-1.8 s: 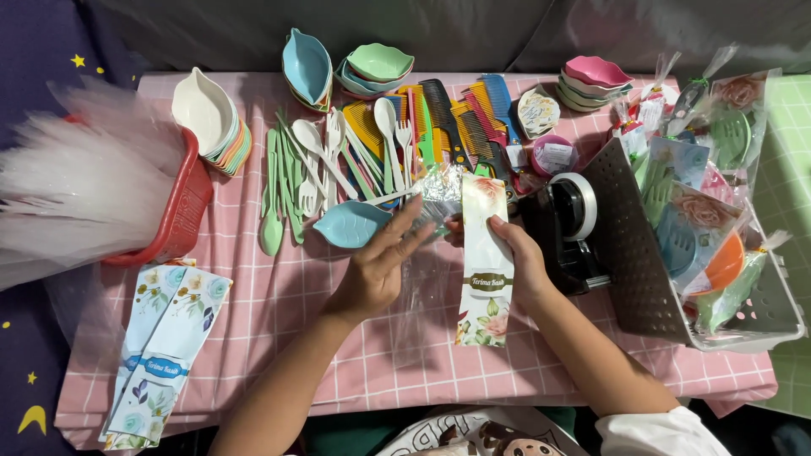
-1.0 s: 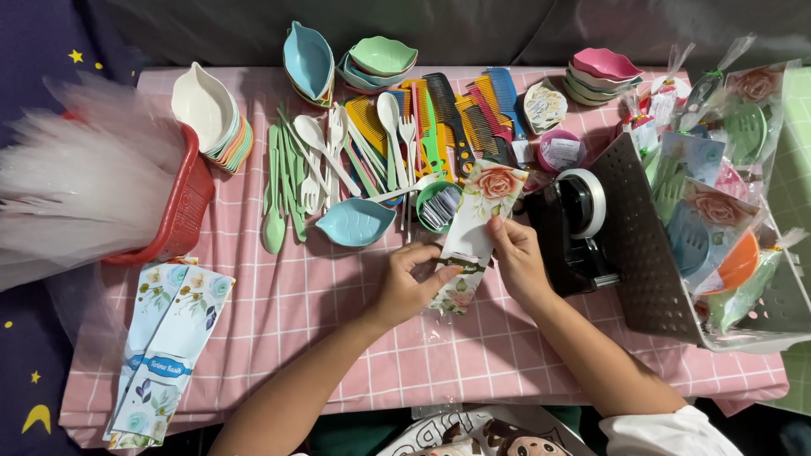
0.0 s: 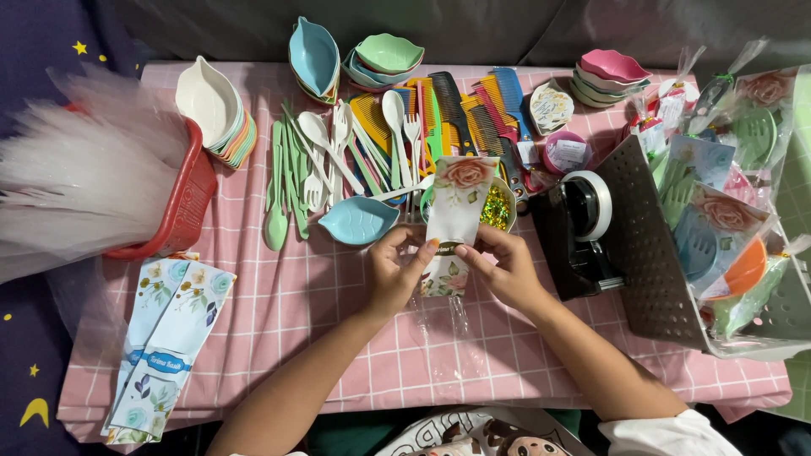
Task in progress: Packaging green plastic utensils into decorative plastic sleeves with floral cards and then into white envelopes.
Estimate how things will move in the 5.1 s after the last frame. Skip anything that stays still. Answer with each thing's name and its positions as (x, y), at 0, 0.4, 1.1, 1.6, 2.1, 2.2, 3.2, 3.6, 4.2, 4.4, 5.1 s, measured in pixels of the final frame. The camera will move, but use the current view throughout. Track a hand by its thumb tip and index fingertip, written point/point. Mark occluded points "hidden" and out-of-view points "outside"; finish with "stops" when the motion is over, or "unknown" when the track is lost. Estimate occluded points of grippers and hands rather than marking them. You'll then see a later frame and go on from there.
rose floral card with brown label: (454, 228) (449, 234) (452, 237) (441, 203) (443, 199) (455, 210) (450, 245) (481, 222) (499, 192) (544, 135) (486, 139)
clear plastic sleeve: (447, 317) (449, 317) (444, 320) (434, 307) (439, 319) (438, 319) (446, 279) (429, 268) (427, 312) stops
left hand: (438, 241)/(435, 243) (434, 239)/(426, 255) (427, 234)/(430, 239) (425, 231)/(424, 242) (436, 234)/(429, 259) (445, 245)/(434, 266) (441, 243)/(431, 260) (410, 226)/(411, 199) (425, 233)/(389, 181) (429, 234)/(396, 184) (429, 235)/(397, 185)
right hand: (453, 249)/(455, 247) (462, 242)/(456, 249) (473, 230)/(467, 229) (454, 247)/(453, 231) (466, 238)/(463, 229) (478, 227)/(469, 220) (473, 232)/(466, 232) (503, 212)/(500, 211) (515, 188)/(506, 166) (536, 160)/(535, 151) (476, 152)/(490, 145)

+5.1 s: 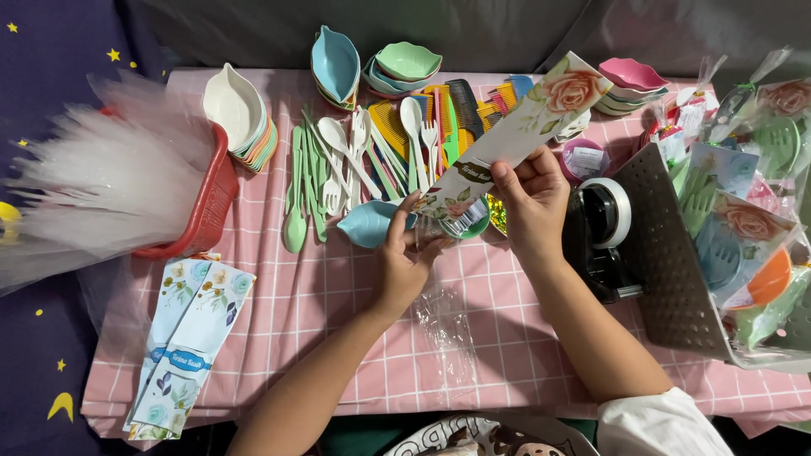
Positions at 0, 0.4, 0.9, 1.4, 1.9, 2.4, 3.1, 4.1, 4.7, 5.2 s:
rose floral card with brown label: (507, 146) (504, 147) (471, 162) (456, 176) (441, 197) (428, 217) (307, 194) (296, 197) (398, 236) (413, 245)
clear plastic sleeve: (444, 317) (423, 312) (426, 309) (424, 305) (417, 307) (417, 308) (320, 238) (315, 245) (399, 264) (411, 269)
green plastic spoon: hidden hidden hidden hidden hidden hidden hidden (392, 147) (471, 106) (534, 116)
left hand: (447, 241)/(417, 191) (442, 233)/(421, 193) (441, 236)/(423, 206) (441, 234)/(425, 200) (438, 229)/(430, 211) (439, 223)/(432, 216) (296, 176)/(278, 158) (280, 179)/(267, 163) (394, 212)/(386, 191) (414, 224)/(391, 182)
right hand: (497, 159)/(511, 152) (501, 155)/(510, 149) (465, 172)/(472, 162) (452, 184)/(456, 172) (433, 202)/(437, 195) (443, 201)/(444, 193) (466, 177)/(461, 170) (406, 170)/(409, 135) (475, 150)/(464, 125) (517, 127)/(480, 140)

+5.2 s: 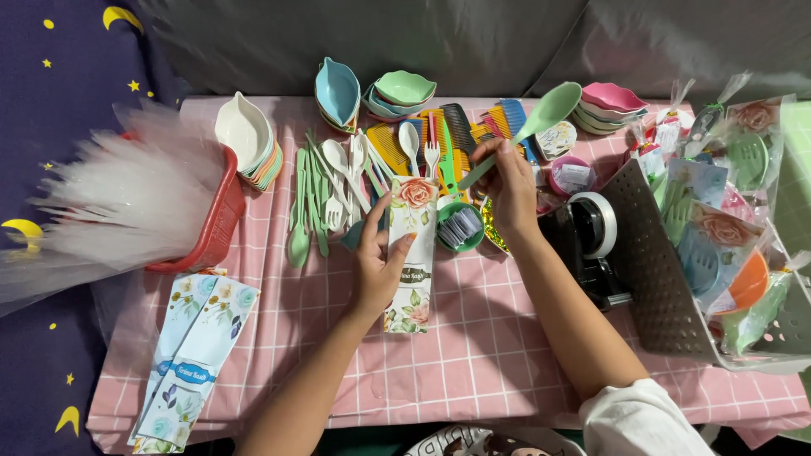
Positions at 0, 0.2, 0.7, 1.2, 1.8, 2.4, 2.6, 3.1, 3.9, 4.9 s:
rose floral card with brown label: (411, 256) (415, 260) (418, 260) (423, 240) (430, 221) (430, 218) (429, 217) (430, 222) (424, 215) (267, 157)
clear plastic sleeve: (409, 279) (412, 281) (414, 282) (416, 269) (420, 256) (419, 254) (419, 254) (421, 257) (416, 252) (281, 202)
green plastic spoon: (520, 134) (483, 148) (463, 163) (468, 164) (478, 159) (465, 180) (459, 183) (450, 197) (433, 212) (283, 155)
left hand: (411, 236)/(390, 197) (418, 240)/(396, 203) (421, 242)/(400, 203) (432, 252)/(393, 196) (426, 254)/(424, 224) (428, 253)/(425, 226) (430, 252)/(428, 227) (435, 258)/(435, 230) (423, 250)/(419, 219) (287, 210)/(266, 192)
right hand: (504, 145)/(471, 157) (463, 160)/(454, 158) (440, 178)/(437, 176) (441, 186)/(441, 177) (475, 155)/(468, 153) (474, 147)/(462, 145) (468, 151)/(473, 131) (464, 164)/(460, 133) (455, 167)/(449, 153) (377, 179)/(368, 181)

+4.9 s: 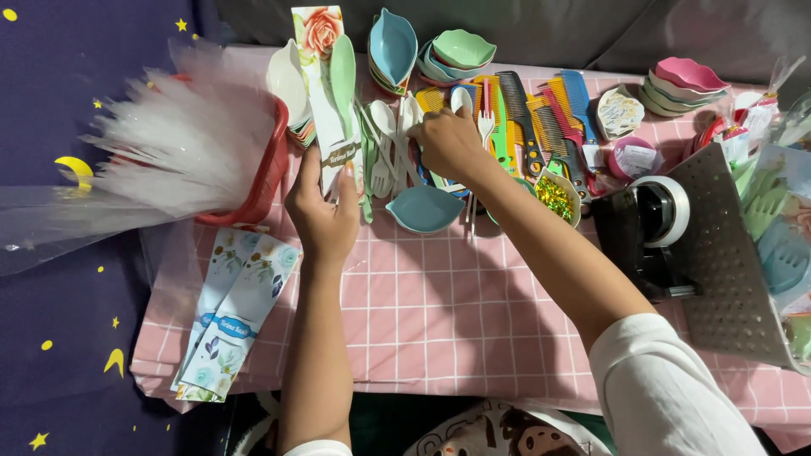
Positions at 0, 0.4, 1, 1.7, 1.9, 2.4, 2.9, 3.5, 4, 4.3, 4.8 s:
rose floral card with brown label: (331, 108) (337, 107) (351, 110) (480, 180) (512, 200) (510, 197) (496, 191) (492, 191) (494, 189) (489, 187) (486, 183)
clear plastic sleeve: (341, 158) (344, 157) (356, 159) (469, 218) (493, 238) (496, 232) (485, 230) (481, 233) (483, 230) (479, 228) (478, 225)
green plastic spoon: (347, 108) (350, 107) (364, 113) (491, 178) (523, 198) (522, 195) (505, 190) (501, 191) (502, 189) (497, 187) (492, 185)
green plastic fork: hidden hidden (427, 128) (585, 74) (653, 64) (597, 81) (529, 133) (512, 174) (508, 175) (507, 176) (501, 183)
left hand: (346, 167)/(326, 146) (348, 170)/(332, 143) (355, 176)/(340, 151) (475, 223)/(475, 198) (504, 239)/(503, 211) (501, 235)/(503, 210) (490, 228)/(486, 203) (489, 226)/(481, 202) (492, 224)/(485, 203) (488, 222)/(478, 198) (483, 222)/(475, 195)
right hand: (429, 145)/(419, 146) (425, 129)/(401, 128) (427, 142)/(426, 104) (585, 76)/(590, 44) (652, 65)/(706, 13) (584, 79)/(671, 13) (527, 115)/(548, 67) (532, 108)/(527, 99) (533, 110)/(528, 102) (534, 117)/(526, 112) (528, 134)/(508, 127)

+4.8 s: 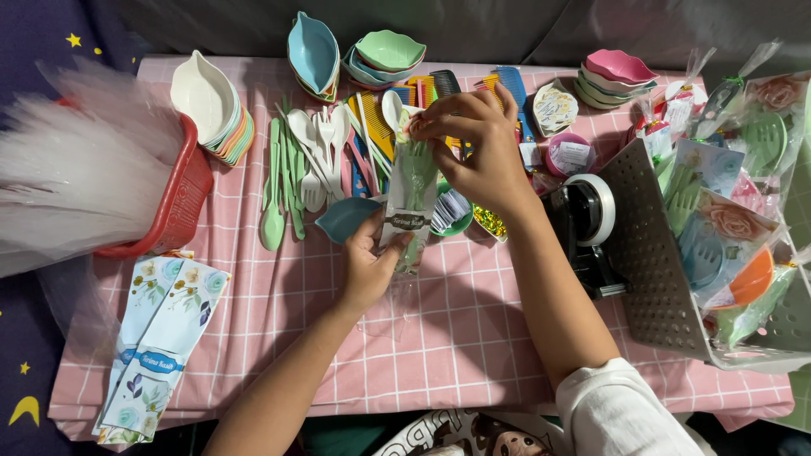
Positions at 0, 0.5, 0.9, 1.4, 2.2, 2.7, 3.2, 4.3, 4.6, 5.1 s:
rose floral card with brown label: (411, 194) (402, 189) (294, 156) (296, 157) (298, 157) (386, 182) (418, 199) (422, 200) (421, 200) (415, 197)
clear plastic sleeve: (405, 238) (399, 232) (308, 194) (309, 199) (310, 198) (387, 221) (412, 235) (412, 238) (413, 238) (406, 234)
green plastic spoon: (417, 196) (407, 194) (303, 154) (303, 156) (306, 157) (395, 183) (423, 197) (431, 200) (430, 200) (422, 199)
green plastic fork: (413, 199) (402, 198) (298, 166) (299, 168) (301, 170) (387, 194) (417, 209) (425, 215) (424, 214) (417, 210)
green plastic chopstick: hidden hidden hidden hidden (387, 135) (545, 33) (518, 54) (489, 70) (454, 94) (424, 145)
left hand: (411, 234)/(401, 207) (403, 228)/(397, 208) (315, 198)/(299, 179) (319, 194)/(303, 179) (322, 196)/(308, 183) (392, 229)/(384, 210) (417, 241)/(408, 213) (418, 241)/(412, 218) (417, 241)/(410, 214) (412, 238)/(404, 211)
right hand: (436, 146)/(413, 140) (436, 141)/(405, 137) (419, 140)/(404, 133) (388, 180)/(387, 174) (426, 149)/(418, 139) (540, 53)/(513, 92) (482, 78)/(467, 85) (458, 90)/(479, 54) (424, 117)/(519, 9) (409, 134)/(442, 61)

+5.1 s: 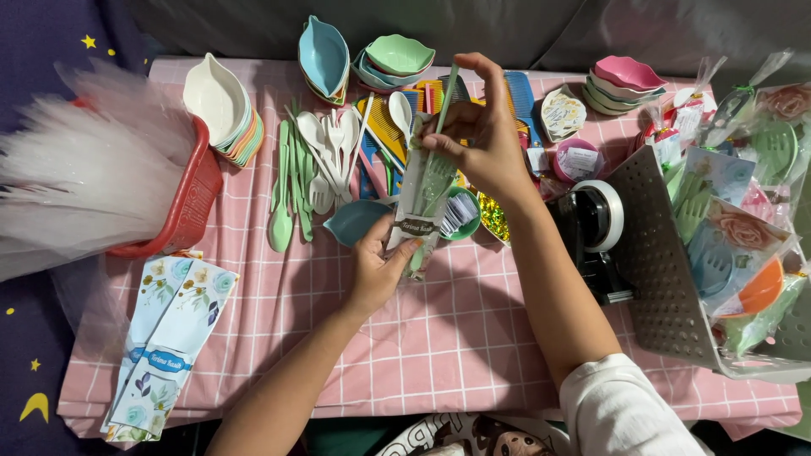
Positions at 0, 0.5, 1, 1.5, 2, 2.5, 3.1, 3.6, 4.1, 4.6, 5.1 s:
rose floral card with brown label: (423, 200) (418, 198) (318, 153) (163, 148) (170, 147) (350, 169) (401, 200) (412, 205) (428, 212) (425, 209) (423, 205)
clear plastic sleeve: (414, 237) (411, 235) (327, 191) (200, 185) (205, 183) (356, 204) (406, 231) (414, 237) (420, 248) (419, 246) (417, 242)
green plastic spoon: (431, 203) (424, 200) (329, 149) (174, 148) (183, 149) (362, 167) (409, 197) (420, 201) (437, 207) (433, 207) (430, 203)
green plastic fork: (426, 213) (421, 209) (326, 162) (179, 166) (187, 165) (359, 181) (407, 209) (418, 215) (432, 219) (429, 217) (427, 214)
green plastic chopstick: (435, 149) (415, 197) (312, 172) (167, 176) (174, 176) (343, 187) (396, 213) (407, 214) (422, 219) (419, 216) (417, 212)
green plastic chopstick: hidden hidden hidden (293, 166) (291, 157) (420, 38) (483, 52) (521, 63) (460, 90) (427, 135) (419, 167)
left hand: (420, 241)/(412, 214) (416, 235)/(410, 213) (339, 209)/(322, 185) (219, 201)/(189, 188) (227, 199)/(200, 186) (366, 220)/(355, 196) (410, 237)/(399, 213) (420, 241)/(409, 217) (429, 249)/(416, 218) (429, 248)/(416, 217) (426, 246)/(410, 213)
right hand: (420, 138)/(455, 67) (411, 142)/(435, 128) (423, 118)/(421, 113) (305, 207)/(294, 206) (298, 168)/(281, 163) (467, 94)/(467, 72) (474, 86)/(464, 64) (503, 67)/(477, 90) (431, 114)/(463, 45) (406, 159)/(442, 46) (412, 128)/(434, 104)

